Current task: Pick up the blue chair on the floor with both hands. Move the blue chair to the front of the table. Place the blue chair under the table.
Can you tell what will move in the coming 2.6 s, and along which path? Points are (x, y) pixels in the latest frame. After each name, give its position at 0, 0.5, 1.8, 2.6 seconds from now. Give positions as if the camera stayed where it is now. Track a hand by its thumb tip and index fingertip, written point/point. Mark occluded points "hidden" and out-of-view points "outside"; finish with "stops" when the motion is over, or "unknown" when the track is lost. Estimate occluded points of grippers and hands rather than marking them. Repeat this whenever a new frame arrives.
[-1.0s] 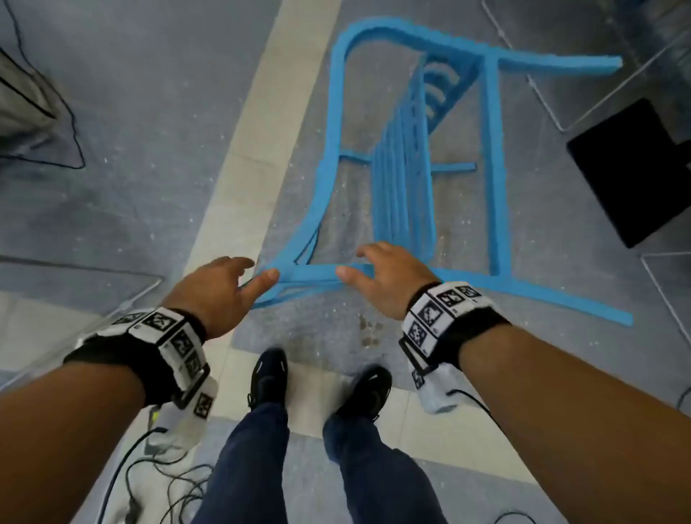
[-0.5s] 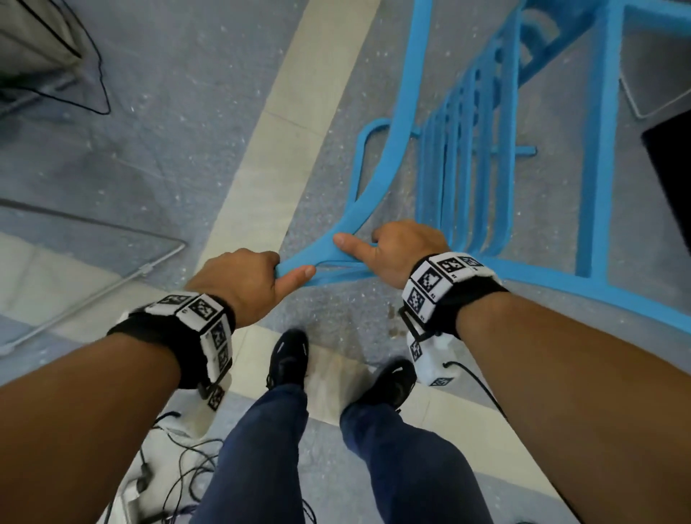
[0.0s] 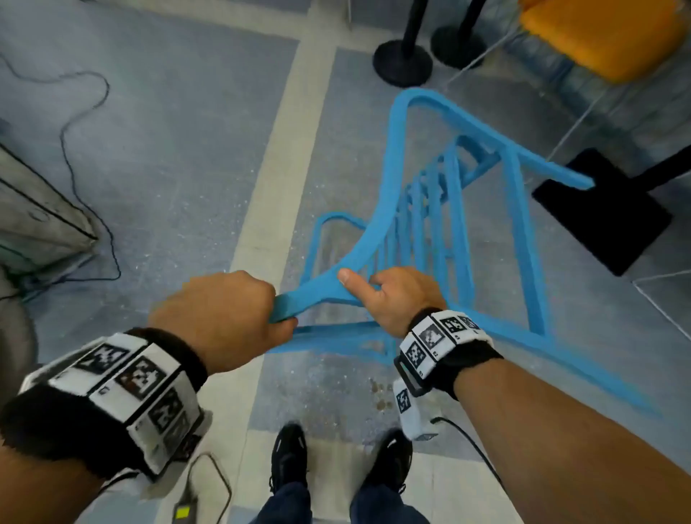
blue slatted chair: (426, 232) (638, 270) outside outside
left hand: (296, 320)/(250, 319) (661, 376)/(633, 347) outside outside
right hand: (341, 275)/(391, 306) (690, 318)/(589, 362) outside outside

